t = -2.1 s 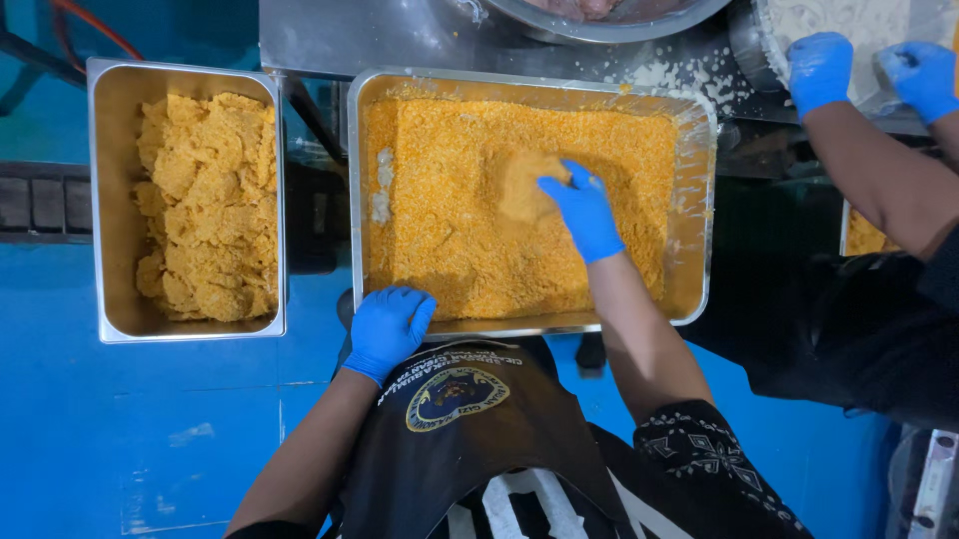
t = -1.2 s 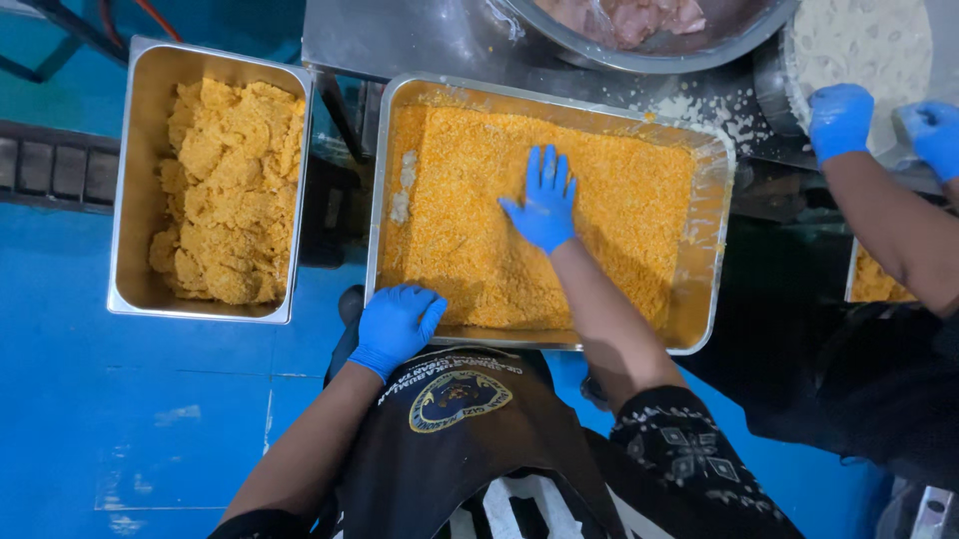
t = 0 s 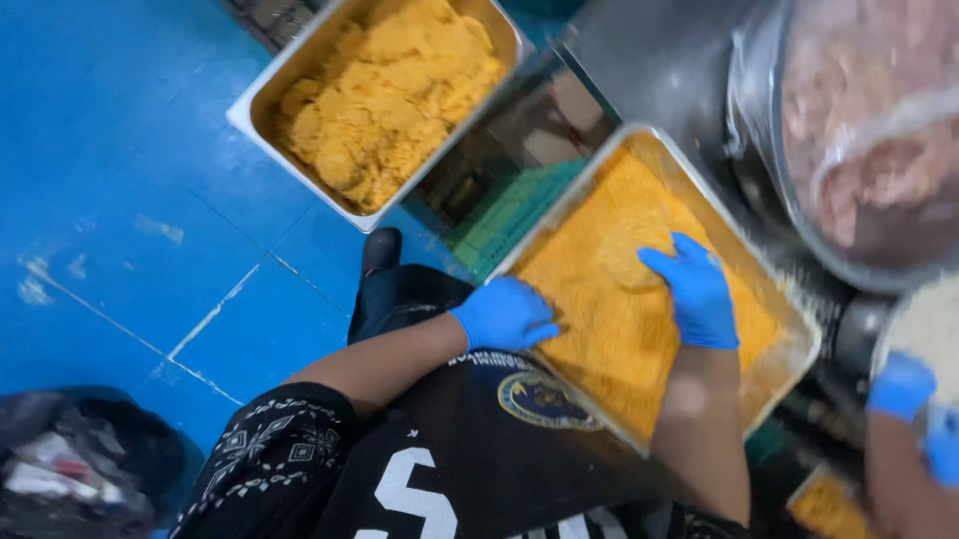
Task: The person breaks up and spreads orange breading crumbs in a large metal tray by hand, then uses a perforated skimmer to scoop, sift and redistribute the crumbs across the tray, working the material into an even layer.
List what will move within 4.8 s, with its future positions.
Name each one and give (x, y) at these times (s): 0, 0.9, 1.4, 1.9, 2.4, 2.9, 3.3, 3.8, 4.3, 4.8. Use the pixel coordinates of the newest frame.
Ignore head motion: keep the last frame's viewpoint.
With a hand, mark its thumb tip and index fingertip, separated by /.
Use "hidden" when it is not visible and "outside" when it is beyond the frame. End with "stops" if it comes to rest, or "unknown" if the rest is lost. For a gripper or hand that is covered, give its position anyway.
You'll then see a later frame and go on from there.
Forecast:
breaded chicken piece: hidden hidden hidden hidden hidden hidden (616, 289) (665, 322) (656, 287) (656, 293)
orange breading crumbs: (647, 296) (649, 300) (661, 313) (640, 318) (657, 322) (661, 328) (650, 325) (646, 321) (649, 321) (658, 321)
left hand: (555, 332)/(535, 324) (570, 345)/(551, 336) (573, 355)/(559, 345) (561, 357)/(552, 347) (559, 360)/(547, 352) (564, 365)/(552, 356) (560, 365)/(550, 354) (555, 364)/(548, 353) (556, 365)/(548, 355) (563, 368)/(551, 356)
right hand: (646, 244)/(660, 227) (698, 242)/(679, 240) (644, 276)/(625, 266) (582, 312)/(587, 309) (599, 300)/(601, 283) (624, 236)/(667, 247) (609, 284)/(620, 271) (640, 345)/(661, 323) (631, 332)/(624, 312) (609, 274)/(660, 256)

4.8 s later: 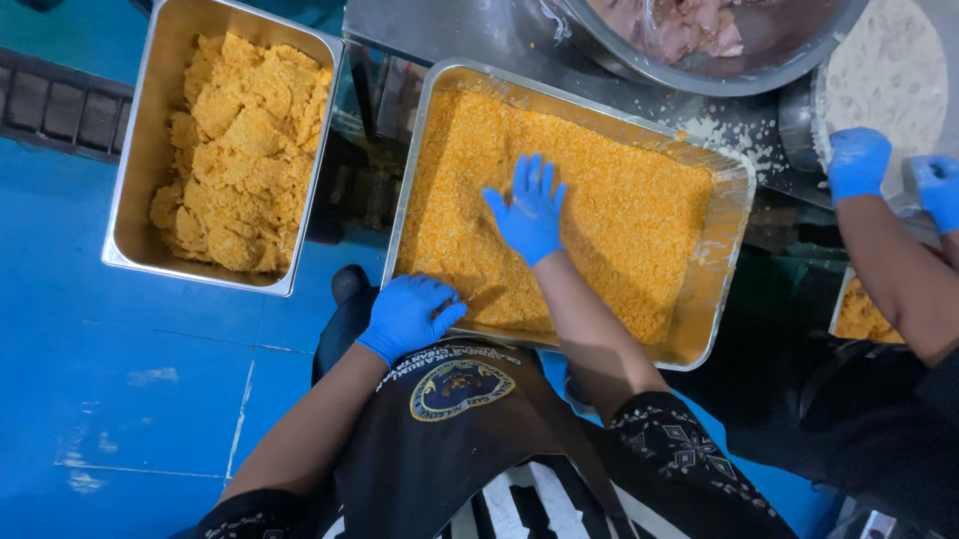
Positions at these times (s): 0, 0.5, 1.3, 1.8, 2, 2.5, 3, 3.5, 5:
breaded chicken piece: (541, 189) (546, 195) (552, 193) (554, 185) (555, 181) (557, 172) (411, 141) (178, 124) hidden
orange breading crumbs: (554, 214) (550, 215) (547, 217) (549, 216) (552, 215) (539, 212) (539, 212) (547, 196) (564, 225)
left hand: (462, 311)/(448, 306) (458, 309)/(445, 306) (455, 310)/(445, 306) (460, 312)/(448, 306) (461, 311)/(448, 305) (460, 307)/(447, 302) (441, 296)/(424, 296) (454, 295)/(436, 294) (468, 322)/(454, 318)
right hand: (484, 196)/(522, 150) (526, 194)/(536, 169) (585, 227)/(559, 216) (506, 205)/(553, 166) (493, 216)/(525, 166) (562, 188)/(569, 182) (464, 119)/(469, 114) (506, 155)/(530, 151) (504, 243)/(513, 227)

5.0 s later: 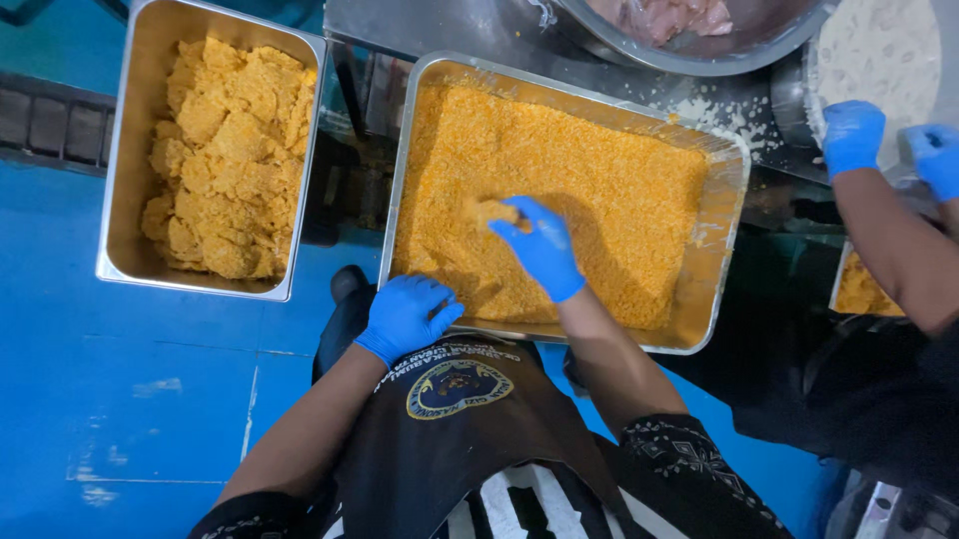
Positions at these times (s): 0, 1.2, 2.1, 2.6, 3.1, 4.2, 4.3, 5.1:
breaded chicken piece: (496, 214) hidden (532, 195) (528, 185) hidden (434, 149) (371, 125) hidden
orange breading crumbs: (550, 207) (556, 212) (550, 207) (553, 207) (552, 208) (487, 196) (487, 196) (551, 205)
left hand: (459, 309)/(445, 305) (465, 310)/(454, 305) (460, 308)/(449, 302) (463, 310)/(450, 307) (465, 309)/(451, 304) (441, 295)/(425, 291) (438, 291)/(422, 288) (463, 305)/(448, 302)
right hand: (492, 229)/(500, 212) (481, 206)/(519, 155) (537, 235)/(547, 210) (559, 206)/(536, 203) (481, 206)/(513, 149) (447, 146)/(441, 128) (408, 139)/(401, 123) (511, 224)/(487, 237)

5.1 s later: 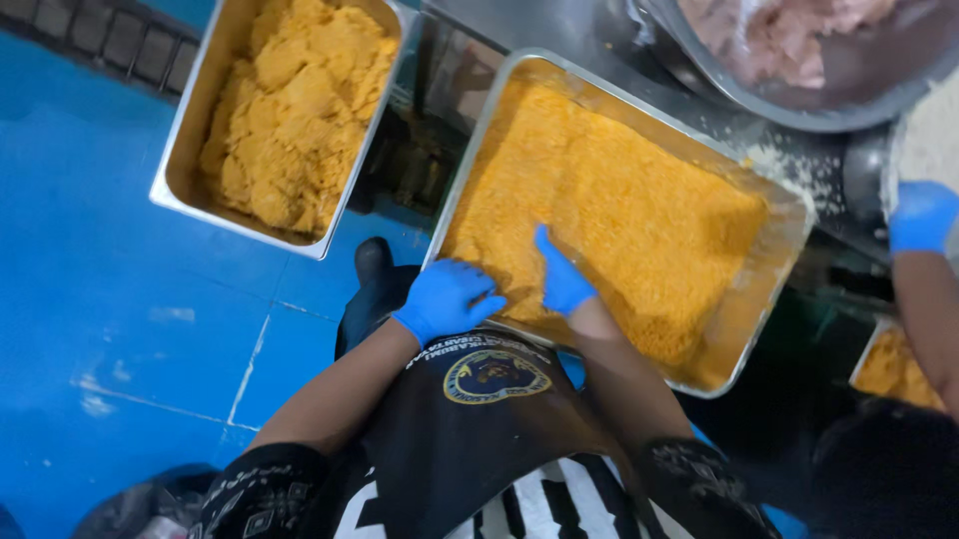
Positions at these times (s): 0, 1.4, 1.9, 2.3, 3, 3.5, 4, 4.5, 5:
breaded chicken piece: hidden (585, 235) (598, 230) (598, 233) (599, 237) (584, 222) (580, 209) (586, 213) (591, 216)
orange breading crumbs: (599, 225) (597, 239) (603, 241) (603, 240) (598, 241) (602, 242) (609, 239) (614, 242) (601, 236)
right hand: (556, 235)/(528, 242) (587, 254)/(616, 243) (577, 267)/(562, 243) (556, 242)/(608, 211) (577, 232)/(595, 221) (576, 252)/(597, 226) (587, 250)/(552, 234) (572, 198)/(623, 170) (587, 207)/(593, 202)

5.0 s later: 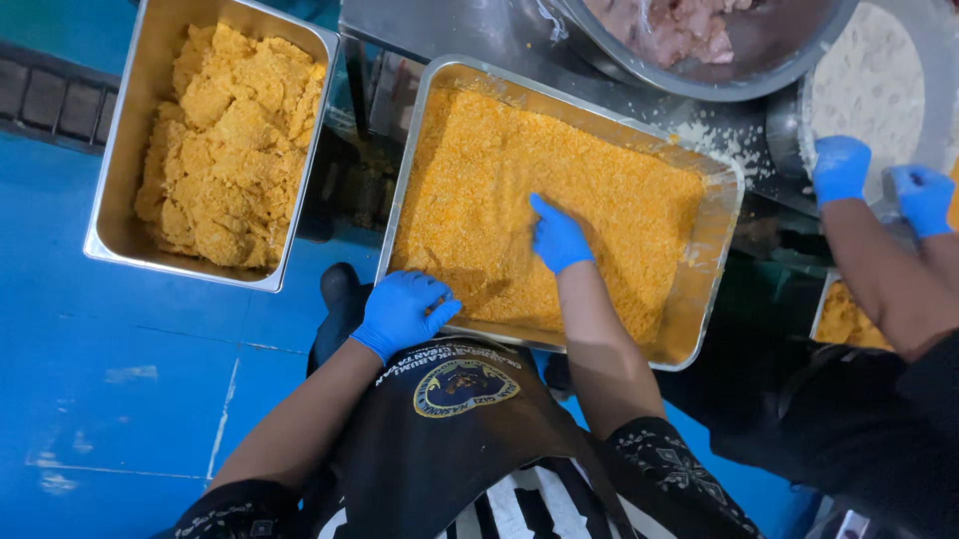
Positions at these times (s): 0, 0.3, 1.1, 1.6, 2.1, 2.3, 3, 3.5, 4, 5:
breaded chicken piece: (536, 198) (531, 194) (258, 130) hidden hidden hidden hidden hidden hidden hidden
breaded chicken piece: hidden hidden hidden hidden hidden hidden hidden (508, 134) (542, 192) (543, 188)
orange breading crumbs: (547, 214) (532, 202) (532, 202) (533, 206) (548, 206) (549, 209) (556, 203) (557, 213) (549, 208) (557, 219)
left hand: (457, 307)/(441, 305) (460, 304)/(443, 301) (439, 291)/(419, 290) (454, 316)/(435, 303) (467, 309)/(447, 302) (465, 311)/(447, 303) (469, 310)/(451, 302) (467, 311)/(450, 303) (460, 314)/(444, 304) (467, 317)/(452, 309)
right hand: (530, 189)/(537, 185) (546, 200)/(551, 190) (378, 116)/(379, 94) (502, 176)/(491, 189) (518, 172)/(484, 172) (506, 165)/(520, 159) (465, 170)/(458, 167) (505, 143)/(520, 121) (552, 209)/(557, 208) (493, 215)/(516, 163)

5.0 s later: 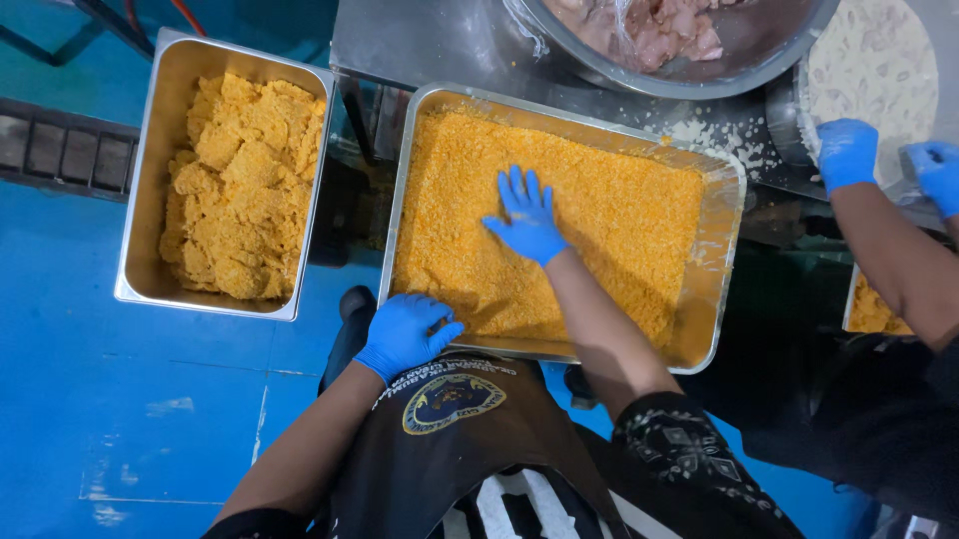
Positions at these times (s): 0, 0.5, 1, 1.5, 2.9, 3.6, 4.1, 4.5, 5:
breaded chicken piece: (532, 199) (533, 197) (514, 184) hidden hidden hidden hidden hidden hidden
breaded chicken piece: hidden hidden hidden hidden hidden hidden (475, 193) (483, 216) (488, 222)
orange breading crumbs: (547, 228) (541, 222) (541, 223) (535, 223) (482, 216) (536, 222) (541, 227) stops
left hand: (459, 331)/(445, 324) (456, 327)/(440, 325) (454, 329)/(439, 324) (457, 327)/(441, 324) (435, 315)/(419, 312) (458, 327)/(440, 320) (453, 336)/(436, 329) stops
right hand: (484, 229)/(503, 177) (540, 213)/(551, 197) (545, 202)/(520, 201) (489, 190)/(509, 146) (455, 134)/(467, 144) (492, 177)/(456, 186) (460, 202)/(492, 180) (504, 199)/(498, 186) (512, 259)/(518, 229)

